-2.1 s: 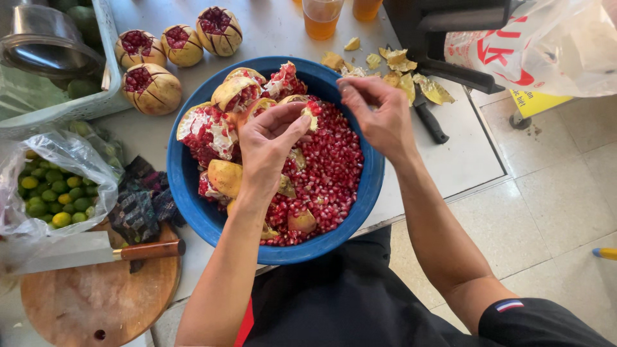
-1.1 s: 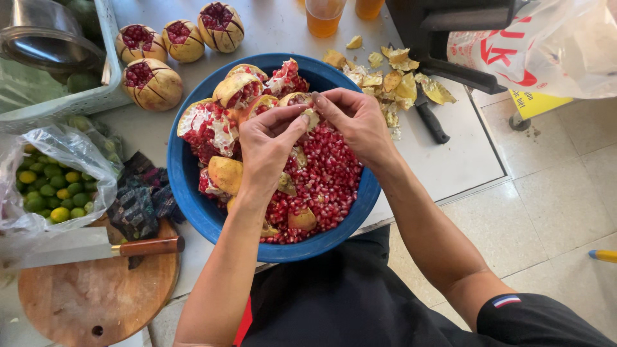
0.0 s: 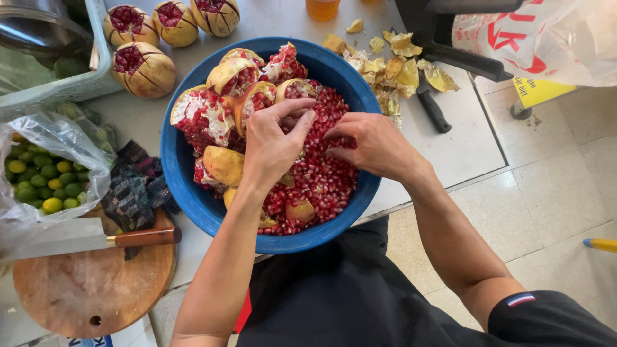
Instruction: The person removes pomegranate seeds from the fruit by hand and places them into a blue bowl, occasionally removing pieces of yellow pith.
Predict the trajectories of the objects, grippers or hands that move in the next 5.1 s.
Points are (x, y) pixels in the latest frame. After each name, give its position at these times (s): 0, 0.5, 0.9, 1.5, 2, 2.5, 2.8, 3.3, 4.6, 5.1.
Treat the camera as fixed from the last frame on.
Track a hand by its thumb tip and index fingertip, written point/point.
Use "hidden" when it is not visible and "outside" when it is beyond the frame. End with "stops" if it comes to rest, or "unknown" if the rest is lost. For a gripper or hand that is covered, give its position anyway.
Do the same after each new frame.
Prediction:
left hand: (312, 114)/(312, 101) (322, 131)/(322, 115) (325, 129)/(327, 117) (323, 124)/(326, 113) (323, 128)/(320, 114) (322, 128)/(320, 116) (322, 126)/(320, 115) (324, 126)/(320, 105) (322, 114)/(323, 101) (274, 84)/(279, 71)
right hand: (328, 155)/(327, 137) (336, 133)/(340, 125) (329, 116)/(330, 116) (332, 115)/(327, 119) (351, 103)/(348, 96) (346, 113)/(346, 106) (344, 116)/(343, 107) (333, 117)/(337, 110) (360, 81)/(357, 82) (390, 78)/(389, 56)

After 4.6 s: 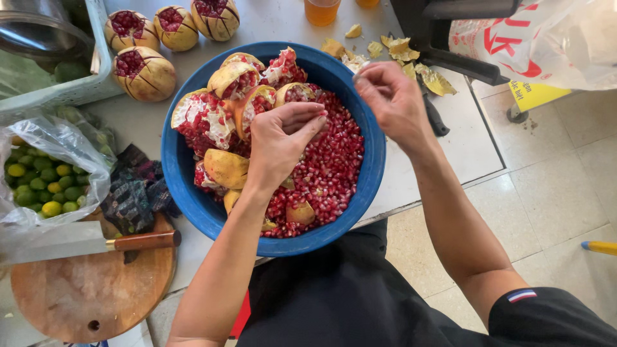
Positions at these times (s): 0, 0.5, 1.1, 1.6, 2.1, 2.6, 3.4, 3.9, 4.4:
pomegranate segment with yellow rind and white pith: (295, 95) (295, 95) (299, 112) (318, 111) (303, 105) (302, 107) (302, 94) stops
left hand: (323, 117)/(323, 105) (275, 88)/(280, 75) (257, 87)/(261, 72) (286, 93)/(284, 82) (279, 80)/(288, 107) (269, 84)/(296, 105) (288, 91)/(298, 93) (281, 90)/(291, 97) (291, 92)/(291, 110)
right hand: (360, 85)/(357, 86) (389, 81)/(388, 60) (301, 128)/(285, 96) (319, 135)/(306, 96) (319, 85)/(298, 84) (326, 70)/(304, 94) (315, 94)/(310, 73) (297, 108)/(304, 71) (308, 98)/(301, 79)

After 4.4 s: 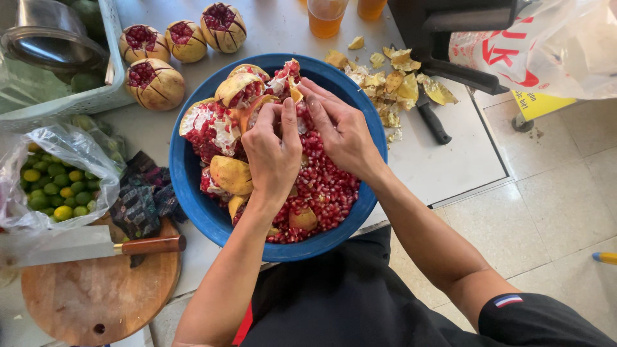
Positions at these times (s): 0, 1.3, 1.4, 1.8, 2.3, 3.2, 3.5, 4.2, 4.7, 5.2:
pomegranate segment with yellow rind and white pith: (298, 101) (295, 103) (297, 99) (292, 98) (304, 112) (304, 119) (308, 123) (310, 120) (309, 120) (303, 128)
left hand: (290, 102)/(290, 118) (268, 96)/(286, 111) (267, 95)/(286, 99) (259, 94)/(281, 93) (300, 110)/(302, 103) (302, 117)/(304, 108) (305, 118)/(306, 109) (298, 117)/(301, 111) (294, 120)/(300, 114) (298, 107)/(305, 111)
right hand: (307, 107)/(301, 88) (315, 111)/(314, 104) (307, 118)/(317, 112) (323, 113)/(317, 97) (317, 103)/(318, 83) (312, 116)/(312, 92) (318, 107)/(311, 94) (341, 97)/(323, 94) (335, 105)/(324, 101) (313, 117)/(308, 106)

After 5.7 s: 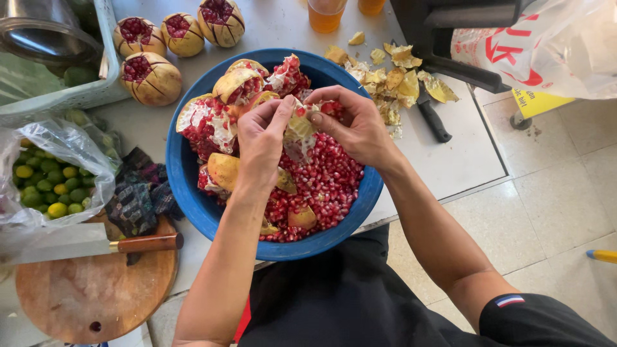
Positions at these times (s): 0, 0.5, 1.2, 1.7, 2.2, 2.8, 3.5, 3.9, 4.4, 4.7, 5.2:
pomegranate segment with yellow rind and white pith: (299, 128) (304, 120) (306, 105) (305, 100) (305, 103) (303, 99) (304, 100) (309, 137) (315, 128) stops
left hand: (290, 99)/(300, 103) (291, 95)/(294, 107) (296, 99)/(296, 95) (298, 101)/(297, 91) (299, 105)/(297, 92) (314, 115)/(307, 98) (298, 103)/(293, 89) (302, 112)/(305, 105) (311, 97)/(301, 94) (304, 98)/(302, 93) (303, 97)/(304, 86)
right hand: (314, 117)/(309, 102) (315, 105)/(315, 95) (322, 105)/(316, 99) (317, 106)/(311, 100) (323, 102)/(317, 103) (325, 102)/(315, 105) (331, 111)/(318, 104) (352, 82)/(323, 82) (333, 94)/(321, 85) (330, 99)/(316, 81) (331, 93)/(325, 90)

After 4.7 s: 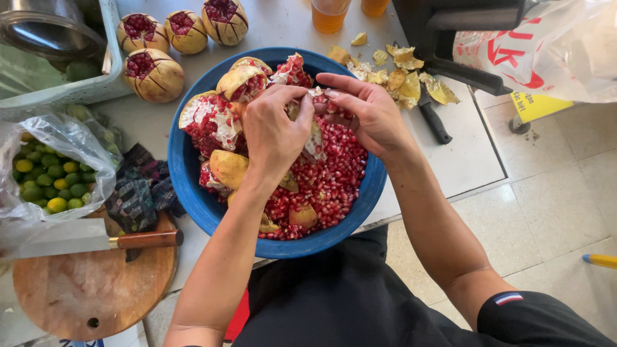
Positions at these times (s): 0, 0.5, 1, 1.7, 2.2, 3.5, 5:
pomegranate segment with yellow rind and white pith: (312, 127) (315, 130) (313, 133) (317, 135) (306, 115) hidden (312, 139)
small cluster of red pomegranate seeds: (335, 108) hidden hidden (412, 88) (390, 86) (343, 105) hidden
left hand: (308, 95)/(306, 91) (308, 94)/(309, 83) (307, 93)/(305, 84) (310, 93)/(306, 89) (309, 90)/(304, 78) (328, 112)/(329, 101) (312, 107)/(313, 96)
right hand: (334, 97)/(320, 79) (334, 91)/(328, 88) (334, 89)/(326, 82) (409, 58)/(403, 57) (406, 55)/(376, 52) (372, 70)/(335, 69) (334, 97)/(330, 90)

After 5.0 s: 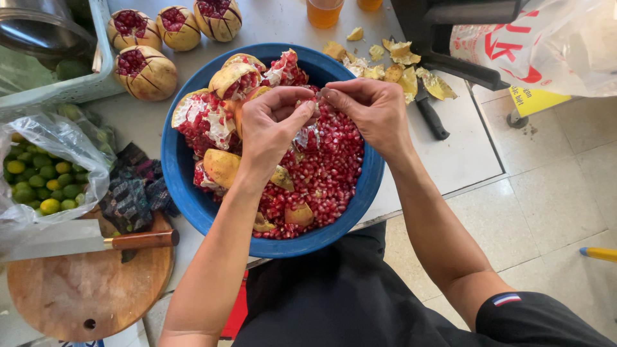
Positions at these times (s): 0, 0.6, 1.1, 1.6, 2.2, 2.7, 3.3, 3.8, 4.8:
left hand: (310, 103)/(311, 92) (316, 104)/(321, 94) (315, 100)/(313, 83) (316, 98)/(320, 86) (329, 94)/(329, 79) (321, 113)/(323, 67) (305, 90)/(311, 61) (316, 90)/(320, 64) (344, 79)/(349, 60)
right hand: (332, 94)/(327, 86) (338, 86)/(335, 85) (324, 92)/(320, 91) (334, 84)/(326, 92) (356, 81)/(347, 87) (338, 97)/(330, 89) (323, 101)/(315, 94) (328, 87)/(322, 86) (395, 63)/(401, 52)

